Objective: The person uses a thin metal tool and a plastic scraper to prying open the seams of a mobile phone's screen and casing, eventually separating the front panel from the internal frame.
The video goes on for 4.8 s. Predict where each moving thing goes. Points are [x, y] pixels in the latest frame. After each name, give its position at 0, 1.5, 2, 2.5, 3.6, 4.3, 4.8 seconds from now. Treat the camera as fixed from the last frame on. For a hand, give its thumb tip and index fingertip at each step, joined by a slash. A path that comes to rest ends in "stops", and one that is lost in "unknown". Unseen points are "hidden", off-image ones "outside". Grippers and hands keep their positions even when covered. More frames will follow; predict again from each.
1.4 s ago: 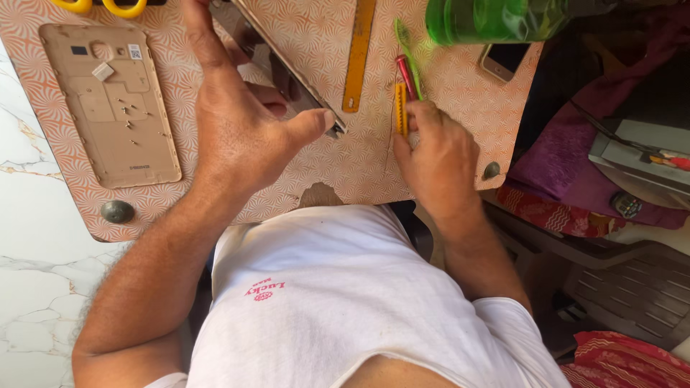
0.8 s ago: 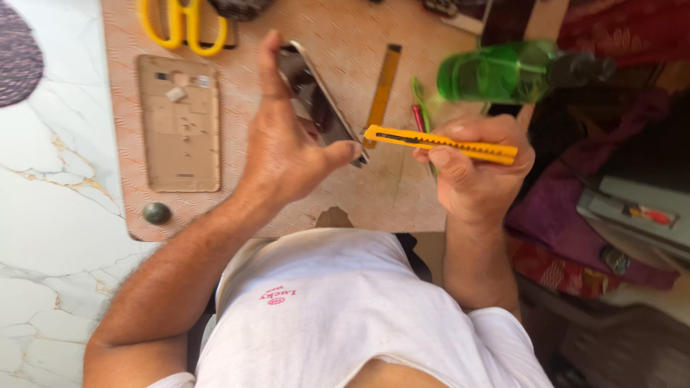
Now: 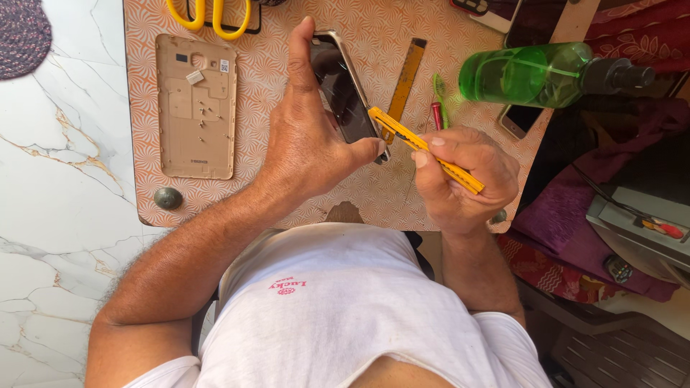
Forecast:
yellow utility knife: [426, 150] [414, 148] [444, 138] [451, 129] [441, 159] [416, 148] [415, 139]
left hand: [376, 140]/[300, 17] [376, 145]/[318, 25] [379, 141]/[311, 16] [376, 143]/[315, 18] [384, 142]/[313, 18] [384, 135]/[308, 15] [376, 135]/[306, 14]
right hand: [422, 148]/[439, 145] [416, 150]/[428, 143] [443, 146]/[433, 142] [440, 137]/[429, 139] [409, 138]/[420, 132] [390, 130]/[401, 124] [390, 128]/[400, 123]

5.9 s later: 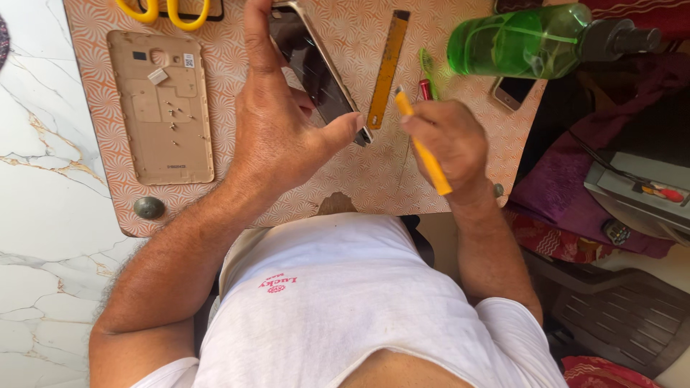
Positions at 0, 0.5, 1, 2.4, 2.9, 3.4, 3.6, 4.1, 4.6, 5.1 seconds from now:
yellow utility knife: [424, 144] [389, 170] stops
flat orange metal blade: [387, 70] [387, 70] [377, 69] [407, 149] [389, 146] [387, 147] [384, 144] [374, 145] [377, 134] [375, 133]
left hand: [352, 114]/outside [360, 118]/outside [362, 115]/outside [362, 112]/outside [363, 109]/outside [362, 114]/outside [366, 114]/outside [360, 114]/outside [367, 113]/outside [368, 120]/outside
right hand: [406, 128]/[405, 120] [374, 81]/[394, 28] [382, 90]/[387, 63] [366, 106]/[375, 94] [355, 98]/[360, 86] [353, 99]/[358, 89] [354, 96]/[357, 88] [349, 98]/[353, 94] [350, 86]/[356, 80] [346, 88]/[351, 80]

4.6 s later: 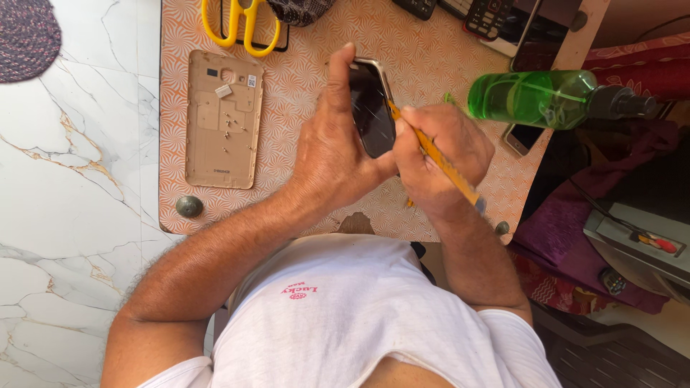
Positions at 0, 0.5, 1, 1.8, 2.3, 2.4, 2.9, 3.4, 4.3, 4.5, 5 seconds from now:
flat orange metal blade: [436, 156] [434, 156] [437, 157] [436, 154] [436, 151] [435, 150] [441, 146] [481, 147] [478, 223] [465, 224] [495, 207]
left hand: [406, 144]/[340, 43] [407, 150]/[344, 45] [402, 148]/[347, 46] [394, 164]/[351, 50] [391, 165]/[350, 50] [391, 166]/[351, 50] [391, 166]/[351, 49] [385, 156]/[331, 50] [385, 139]/[328, 57] [388, 137]/[329, 53] [377, 133]/[333, 56]
right hand: [403, 120]/[410, 116] [398, 121]/[407, 115] [400, 119]/[410, 115] [399, 119]/[406, 116] [398, 121]/[404, 115] [398, 121]/[404, 115] [401, 116]/[406, 110] [429, 119]/[439, 109] [441, 190]/[463, 188] [430, 189]/[453, 189] [458, 182]/[481, 171]

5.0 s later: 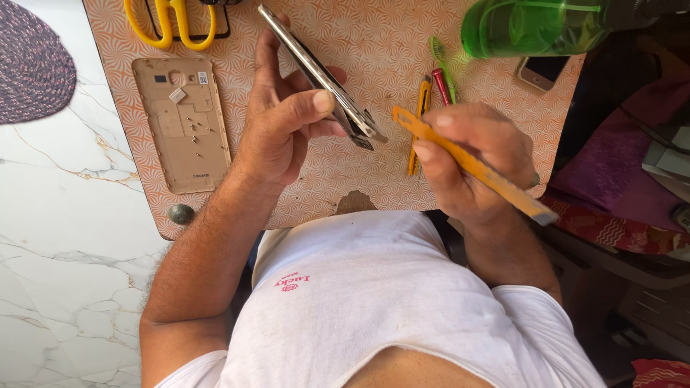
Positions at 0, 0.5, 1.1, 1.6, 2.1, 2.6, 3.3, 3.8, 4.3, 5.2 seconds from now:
gold smartphone with black screen: [319, 73] [316, 69] [316, 65] [308, 58] [310, 57] [311, 65] [304, 65] [315, 73] [309, 72] [308, 72]
flat orange metal blade: [472, 165] [471, 151] [431, 182] [421, 163] [414, 164] [410, 169] [408, 169] [399, 169] [390, 163] [393, 149]
left hand: [325, 101]/[276, 20] [323, 92]/[272, 25] [338, 91]/[255, 13] [338, 90]/[234, 6] [350, 92]/outside [358, 109]/outside [361, 119]/outside [366, 123]/outside [359, 113]/[227, 3] [360, 111]/[226, 5]
right hand: [424, 142]/[450, 123] [416, 132]/[444, 111] [386, 143]/[407, 139] [364, 138]/[386, 123] [386, 141]/[398, 131] [379, 132]/[383, 129] [375, 137]/[381, 135] [367, 132]/[370, 129] [363, 127]/[363, 127] [365, 122]/[365, 118]

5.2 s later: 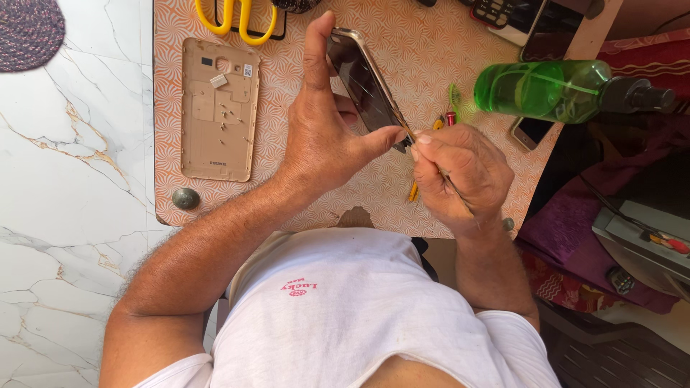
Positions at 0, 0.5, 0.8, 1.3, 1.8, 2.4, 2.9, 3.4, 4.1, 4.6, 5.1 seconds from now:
gold smartphone with black screen: [370, 89] [369, 89] [365, 86] [368, 85] [369, 87] [369, 87] [371, 90] [374, 98] [373, 98] [375, 102] [378, 103]
flat orange metal blade: [442, 172] [439, 165] [437, 161] [438, 160] [437, 171] [455, 179] [434, 146] [430, 141] [436, 136] stops
left hand: [400, 133]/[320, 14] [401, 130]/[323, 15] [395, 130]/[313, 13] [396, 129]/[317, 10] [397, 133]/[318, 8] [398, 132]/[323, 7] [401, 132]/[333, 9] [408, 136]/[341, 15] [406, 128]/[340, 22] [405, 127]/[347, 21] [400, 133]/[349, 24]
right hand: [416, 144]/[425, 141] [418, 141]/[428, 142] [413, 135]/[423, 135] [417, 136]/[426, 135] [411, 143]/[420, 141] [437, 154]/[450, 153] [408, 118]/[421, 119] [399, 114]/[416, 112] [405, 105]/[415, 97] [411, 105]/[419, 98] [406, 107]/[415, 102]

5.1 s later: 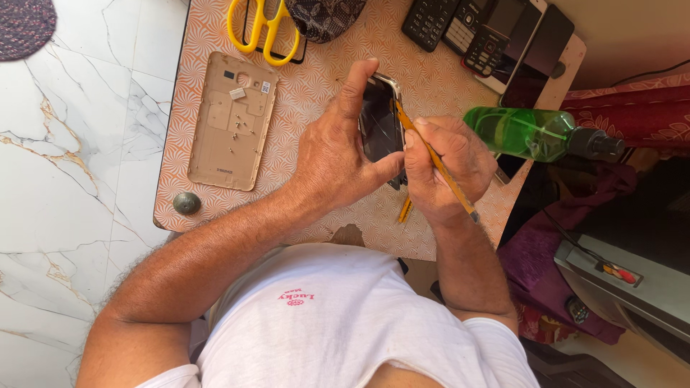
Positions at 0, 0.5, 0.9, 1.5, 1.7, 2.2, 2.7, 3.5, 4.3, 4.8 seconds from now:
gold smartphone with black screen: [383, 126] [383, 127] [384, 128] [392, 128] [399, 126] [401, 126] [401, 130] [402, 129] [405, 130] [410, 133]
flat orange metal blade: [437, 162] [435, 162] [437, 162] [477, 161] [505, 157] [503, 167] [496, 179] [501, 206] [515, 195] [533, 189]
left hand: [399, 154]/[366, 56] [402, 154]/[369, 59] [399, 158]/[371, 60] [407, 169]/[384, 64] [408, 167]/[387, 63] [408, 168]/[383, 54] [406, 173]/[391, 62] [419, 161]/[380, 63] [409, 159]/[384, 67] [414, 156]/[396, 73]
right hand: [411, 130]/[420, 127] [411, 132]/[418, 128] [414, 134]/[423, 131] [441, 127]/[452, 121] [457, 128]/[465, 128] [459, 132]/[466, 126] [454, 143]/[464, 138] [452, 156]/[459, 150] [452, 148]/[466, 143] [456, 156]/[466, 159]

